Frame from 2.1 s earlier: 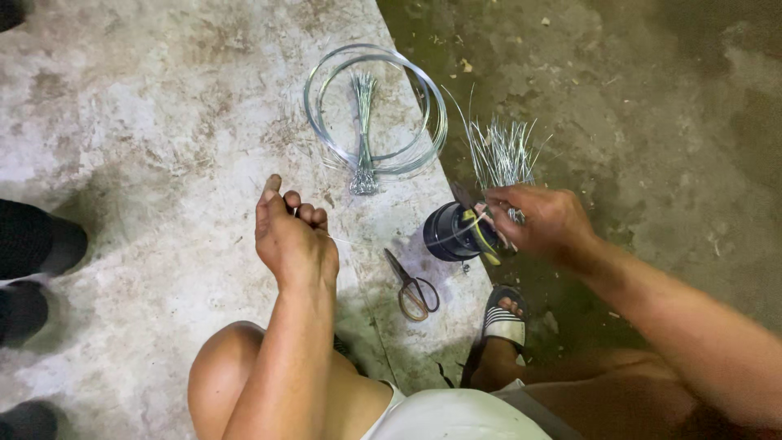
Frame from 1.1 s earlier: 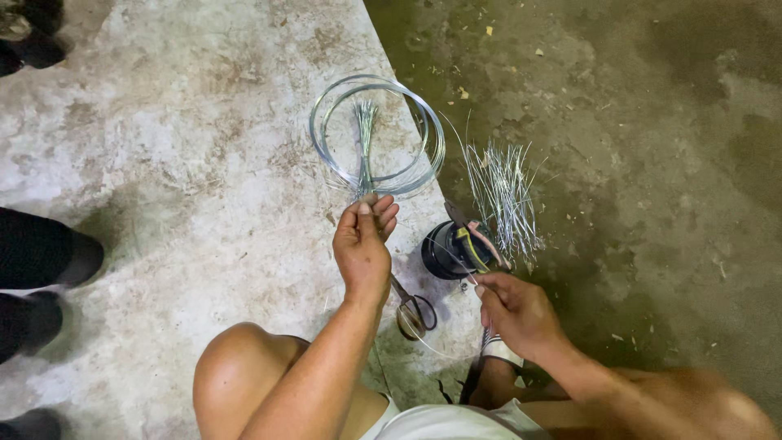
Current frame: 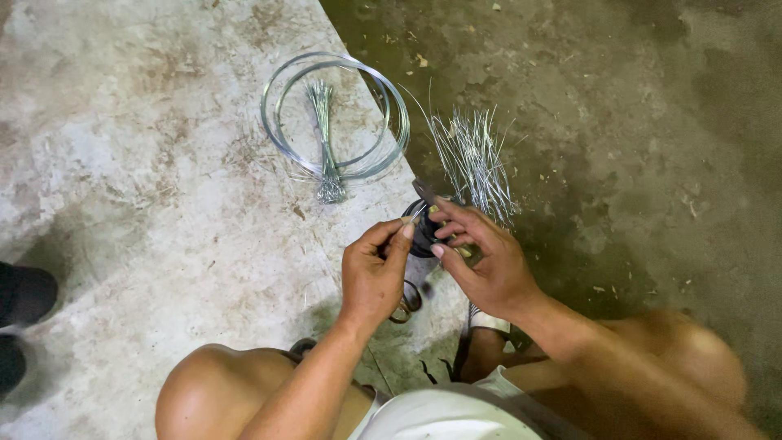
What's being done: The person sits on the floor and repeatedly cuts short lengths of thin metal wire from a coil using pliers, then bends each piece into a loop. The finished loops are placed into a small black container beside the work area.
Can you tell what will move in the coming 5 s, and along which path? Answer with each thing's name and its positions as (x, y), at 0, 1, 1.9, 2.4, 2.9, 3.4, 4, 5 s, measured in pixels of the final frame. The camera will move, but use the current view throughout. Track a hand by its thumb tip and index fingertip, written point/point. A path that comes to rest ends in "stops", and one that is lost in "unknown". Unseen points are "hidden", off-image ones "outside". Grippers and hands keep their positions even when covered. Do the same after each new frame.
thin metal wire strand: (418, 218) (399, 278) (414, 258) (410, 255) (410, 242) (402, 221) (424, 244) (422, 243)
left hand: (410, 231)/(412, 227) (379, 212)/(395, 206) (274, 215)/(294, 217) (258, 217)/(280, 224) (268, 209)/(287, 206) (432, 256)/(425, 242) (435, 256)/(436, 253) (436, 258)/(436, 258)
right hand: (436, 252)/(438, 200) (407, 296)/(402, 286) (491, 271)/(496, 262) (498, 266)/(502, 257) (495, 253)/(492, 251) (471, 242)/(475, 242) (449, 264)/(444, 263) (450, 264)/(448, 264)

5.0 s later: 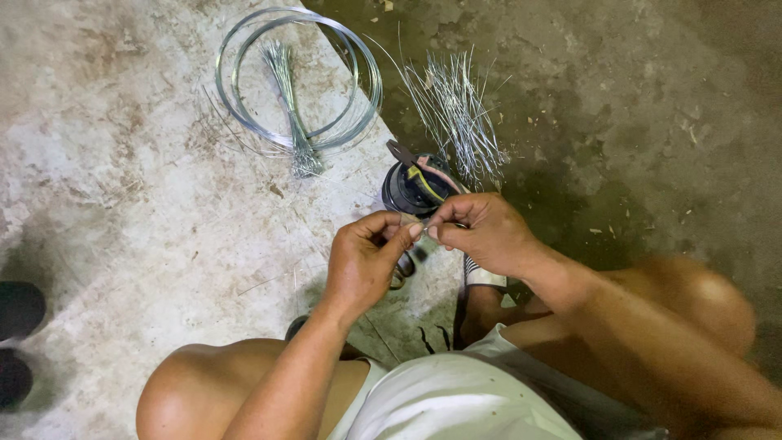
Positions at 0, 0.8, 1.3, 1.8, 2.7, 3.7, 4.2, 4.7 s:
thin metal wire strand: (401, 214) (406, 215) (406, 224) (409, 223) (425, 254) (457, 241) (521, 205) (525, 167)
left hand: (416, 229)/(417, 229) (419, 231)/(414, 255) (427, 250)/(420, 256) (419, 240)/(419, 258) (421, 250)/(422, 267) (441, 253)/(450, 238) (413, 239)/(422, 222) (313, 235)/(287, 225)
right hand: (434, 233)/(432, 233) (438, 247)/(434, 232) (448, 246)/(445, 252) (438, 254)/(433, 235) (438, 259)/(441, 251) (475, 241)/(490, 244) (639, 165)/(627, 157) (670, 148)/(660, 157)

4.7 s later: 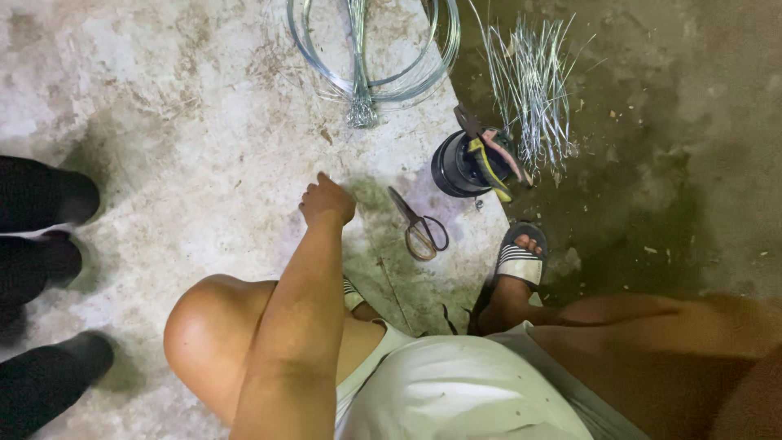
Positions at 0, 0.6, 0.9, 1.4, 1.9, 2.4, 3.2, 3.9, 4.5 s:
thin metal wire strand: (604, 159) (635, 91) (549, 104) (450, 201) (473, 188) (521, 170) (484, 168) (488, 185) (485, 184)
thin metal wire strand: hidden (360, 173) (409, 180) (434, 205) (432, 218) (459, 205) (461, 194) stops
left hand: (345, 192)/(320, 177) (356, 169)/(356, 171) (399, 182)/(402, 178) (422, 217)/(427, 208) (392, 229)/(406, 219) (419, 230)/(423, 210) (446, 205)/(444, 198) (456, 202)/(455, 196) (445, 213)/(461, 192)
right hand: outside/(770, 175) (719, 150)/(686, 174) (528, 176)/(523, 171) (455, 211)/(452, 202) (533, 221)/(529, 213) (544, 202)/(546, 195) (551, 159)/(520, 172) (524, 170)/(499, 180) (516, 177)/(495, 171)

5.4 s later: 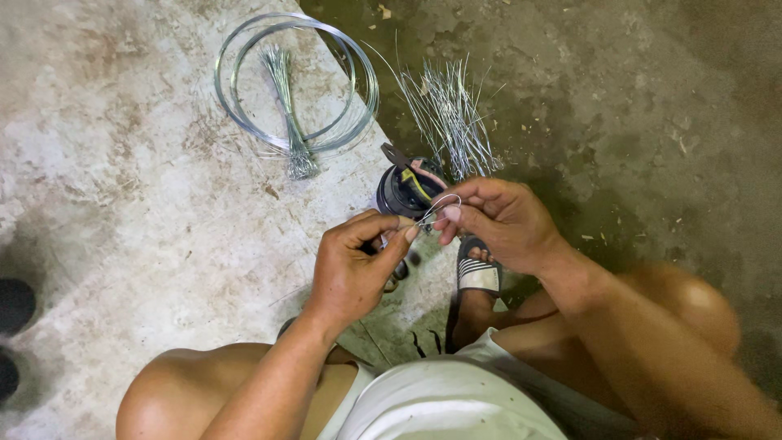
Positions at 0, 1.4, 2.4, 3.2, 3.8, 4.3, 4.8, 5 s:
thin metal wire strand: (425, 216) (415, 217) (410, 225) (412, 237) (408, 222) (425, 257) (407, 233) (406, 231)
thin metal wire strand: (415, 225) (407, 225) (400, 230) (403, 241) (399, 225) (413, 259) (399, 236) (399, 235)
left hand: (411, 234)/(411, 226) (401, 235)/(402, 229) (398, 234)/(397, 227) (403, 248)/(405, 240) (395, 230)/(393, 223) (413, 268)/(413, 257) (393, 240)/(393, 232) (391, 238)/(390, 227)
right hand: (452, 213)/(440, 208) (448, 210)/(444, 206) (423, 251)/(419, 243) (427, 246)/(420, 244) (419, 242)/(420, 234) (435, 244)/(434, 246) (425, 243)/(415, 242) (428, 242)/(415, 242)

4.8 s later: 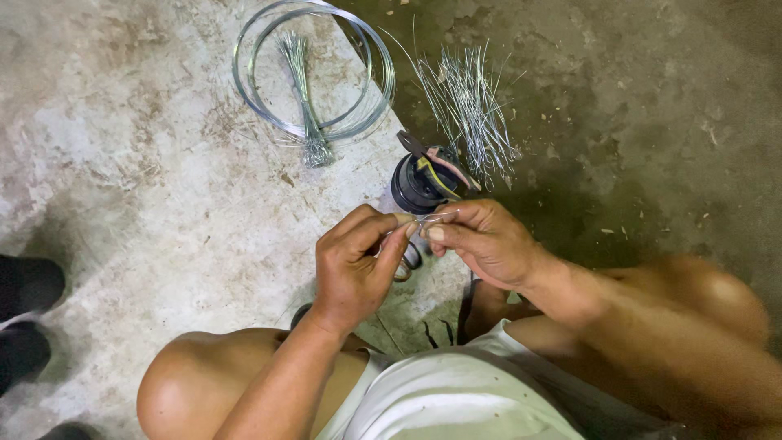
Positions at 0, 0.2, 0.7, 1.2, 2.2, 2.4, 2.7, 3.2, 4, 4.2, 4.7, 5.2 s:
thin metal wire strand: (420, 222) (420, 221) (427, 226) (431, 246) (426, 232) (428, 241) (438, 260) (428, 234) (427, 226) (423, 227) (424, 233) (434, 249)
thin metal wire strand: (413, 226) (412, 225) (420, 230) (423, 248) (420, 234) (422, 243) (430, 261) (418, 236) (420, 228) (417, 230) (418, 236) (428, 251)
left hand: (407, 229)/(407, 221) (404, 227)/(404, 216) (414, 236)/(413, 228) (419, 256)/(417, 249) (413, 244)/(416, 233) (421, 255)/(423, 244) (424, 267)/(426, 260) (419, 242)/(418, 242) (407, 253)/(416, 228) (409, 249)/(414, 229) (413, 245)/(411, 237) (421, 260)/(420, 250)
right hand: (438, 234)/(428, 233) (441, 233)/(428, 232) (438, 234)/(447, 230) (442, 236)/(437, 239) (436, 239)/(447, 236) (443, 244)/(448, 237) (438, 255)/(437, 259) (441, 232)/(430, 233) (440, 234)/(442, 244) (436, 235)/(431, 240) (435, 250)/(433, 226) (445, 245)/(449, 245)

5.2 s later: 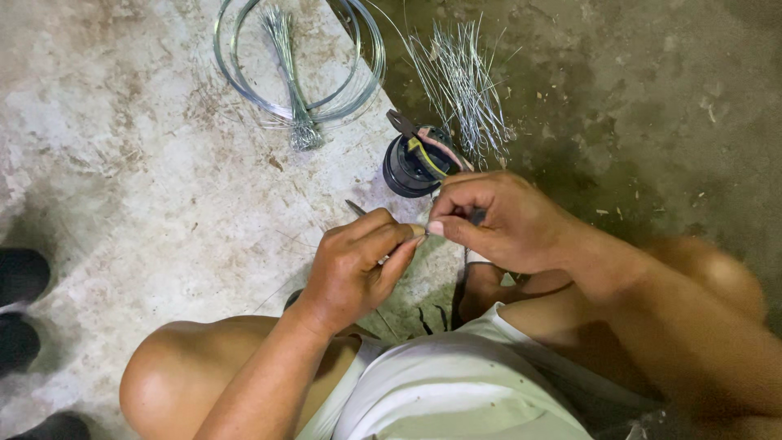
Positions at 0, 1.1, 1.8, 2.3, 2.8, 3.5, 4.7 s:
thin metal wire strand: (426, 233) (425, 230) (435, 243) (428, 232) (424, 228) (430, 231) (426, 200)
thin metal wire strand: (420, 236) (419, 232) (429, 246) (421, 235) (417, 231) (422, 234) (411, 204)
left hand: (414, 244)/(412, 235) (411, 241)/(408, 236) (419, 255)/(419, 247) (413, 243)/(411, 235) (415, 236)/(412, 236) (416, 243)/(416, 238) (393, 205)/(411, 204)
right hand: (438, 229)/(442, 229) (434, 239)/(436, 218) (442, 249)/(445, 253) (449, 233)/(436, 233) (435, 239)/(436, 222) (440, 230)/(436, 232) (446, 203)/(447, 217)

